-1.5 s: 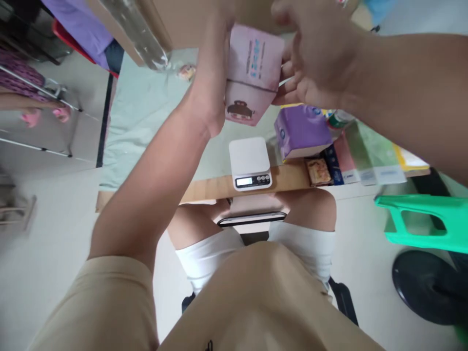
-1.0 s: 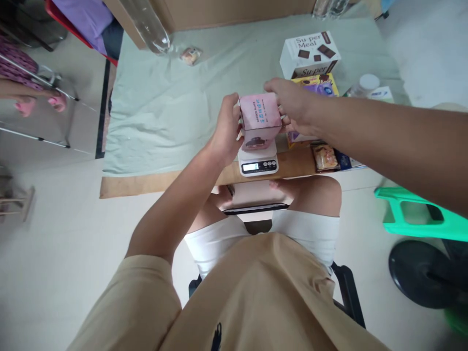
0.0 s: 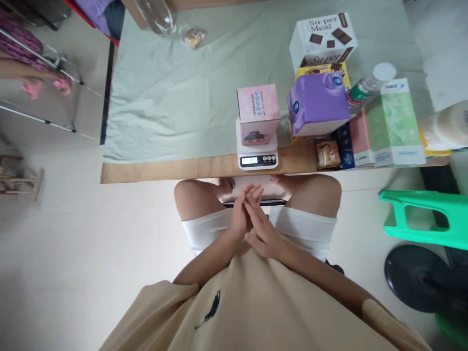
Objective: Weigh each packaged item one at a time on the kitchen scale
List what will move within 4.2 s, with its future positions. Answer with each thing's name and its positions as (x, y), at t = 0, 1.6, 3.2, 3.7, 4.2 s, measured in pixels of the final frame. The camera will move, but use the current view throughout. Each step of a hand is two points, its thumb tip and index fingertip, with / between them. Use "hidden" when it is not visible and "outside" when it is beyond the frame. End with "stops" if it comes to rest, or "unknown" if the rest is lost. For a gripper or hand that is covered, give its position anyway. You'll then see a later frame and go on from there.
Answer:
pink cardboard box: (258, 114) (132, 149) (111, 151) stops
purple tissue pack: (318, 104) (318, 104) (316, 101) (257, 128) (257, 127)
left hand: (246, 190)/(256, 186) (82, 158)/(115, 155) unknown
right hand: (242, 235)/(242, 202) (140, 167)/(151, 148) (318, 135)/(338, 107) (263, 156)/(274, 135) unknown

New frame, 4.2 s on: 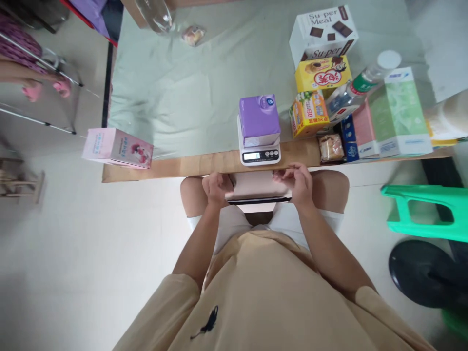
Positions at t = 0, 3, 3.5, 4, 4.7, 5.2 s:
purple tissue pack: (259, 121) hidden (152, 156) stops
left hand: (222, 170)/(222, 162) (88, 169)/(99, 149) unknown

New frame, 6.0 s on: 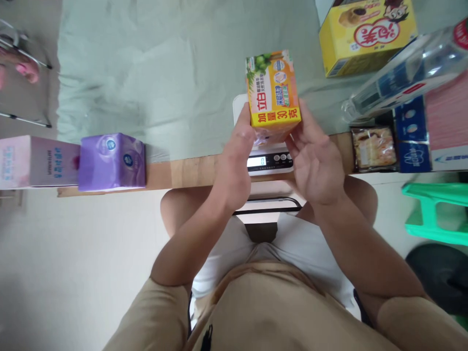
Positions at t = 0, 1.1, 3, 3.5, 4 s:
orange and yellow soap pack: (273, 92) (275, 98) (254, 108) (162, 164) (143, 172)
left hand: (261, 106)/(285, 116) (210, 135)/(212, 160) (314, 174)/(303, 124) (240, 202)/(176, 166) (212, 199)/(128, 183)
right hand: (313, 138)/(289, 100) (353, 148)/(323, 149) unknown

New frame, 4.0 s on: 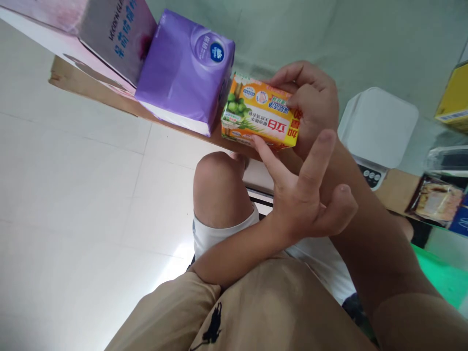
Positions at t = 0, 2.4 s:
orange and yellow soap pack: (262, 114) outside
clear bottle with green label: (450, 159) outside
right hand: (269, 81)/(274, 89) outside

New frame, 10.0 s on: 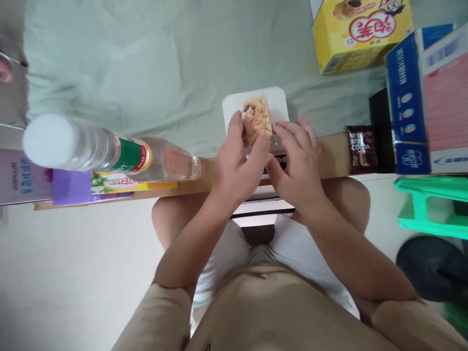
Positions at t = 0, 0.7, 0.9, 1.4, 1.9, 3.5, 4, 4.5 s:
clear-wrapped pastry snack: (257, 120) (256, 119) (256, 119) (256, 119) (259, 121) hidden (43, 177) (43, 177)
left hand: (265, 135)/(260, 116) (235, 151)/(237, 142) (234, 150)/(237, 140) (249, 155)/(245, 129) (278, 175)/(264, 135) (251, 241)/(255, 245) (258, 236)/(248, 232) (262, 217)/(256, 219)
right hand: (262, 156)/(266, 127) (320, 135)/(310, 128) (316, 137)/(303, 131) (280, 150)/(279, 130) (266, 153)/(262, 127) unknown

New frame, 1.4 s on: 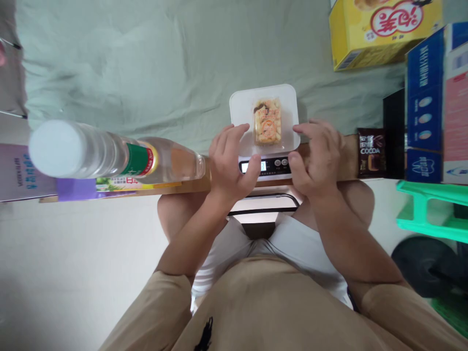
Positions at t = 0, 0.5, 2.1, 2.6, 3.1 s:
clear-wrapped pastry snack: (268, 121) (270, 123) hidden (46, 173) (46, 173)
left hand: (257, 158)/(254, 130) (286, 179)/(273, 136) (259, 248)/(261, 249) (266, 244)/(255, 236) (270, 224)/(262, 222)
right hand: (289, 153)/(288, 132) (275, 156)/(271, 128) unknown

